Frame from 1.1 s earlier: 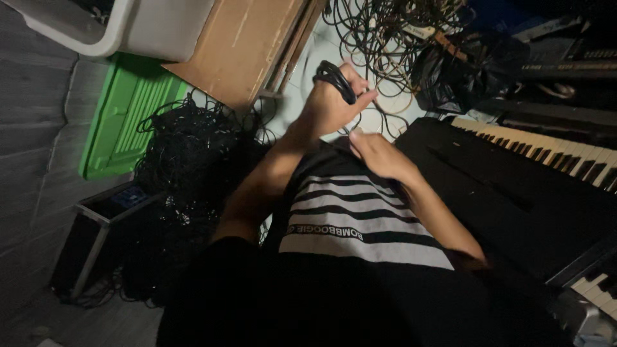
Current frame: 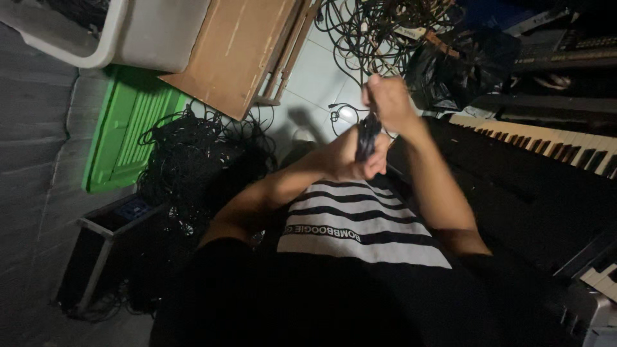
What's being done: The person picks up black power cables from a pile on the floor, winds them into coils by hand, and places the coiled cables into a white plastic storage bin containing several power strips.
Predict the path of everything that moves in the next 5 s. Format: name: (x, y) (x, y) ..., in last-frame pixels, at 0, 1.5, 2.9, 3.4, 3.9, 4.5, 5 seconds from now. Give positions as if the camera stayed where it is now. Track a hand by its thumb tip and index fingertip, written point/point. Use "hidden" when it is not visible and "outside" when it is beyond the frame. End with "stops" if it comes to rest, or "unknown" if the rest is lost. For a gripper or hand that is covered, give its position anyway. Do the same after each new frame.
black power cable: (366, 138) (359, 124) (52, 124) (55, 40) (83, 50) hidden hidden
left hand: (367, 173)/(364, 163) (362, 110)/(364, 124) (108, 153)/outside (74, 62)/(28, 33) (92, 71)/(61, 45) (120, 75)/(114, 60) (251, 193)/(257, 173)
right hand: (374, 80)/(371, 104) (371, 116)/(370, 102) (67, 111)/(23, 90) (88, 66)/(52, 20) (101, 86)/(78, 31) (121, 83)/(120, 68) (278, 168)/(280, 165)

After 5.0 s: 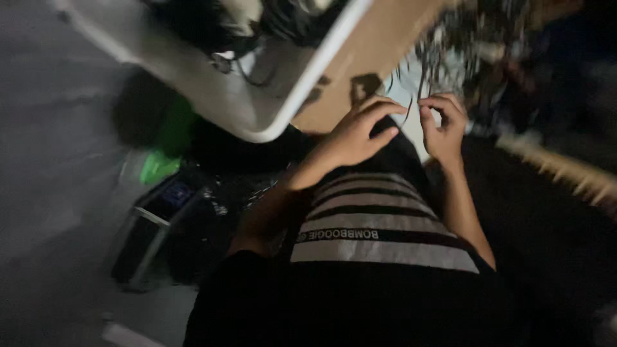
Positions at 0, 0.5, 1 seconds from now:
left hand: (397, 132)/(405, 109) (397, 161)/(397, 151) (378, 164)/(377, 160)
right hand: (421, 105)/(422, 102) (440, 179)/(441, 173) (409, 197)/(407, 190)

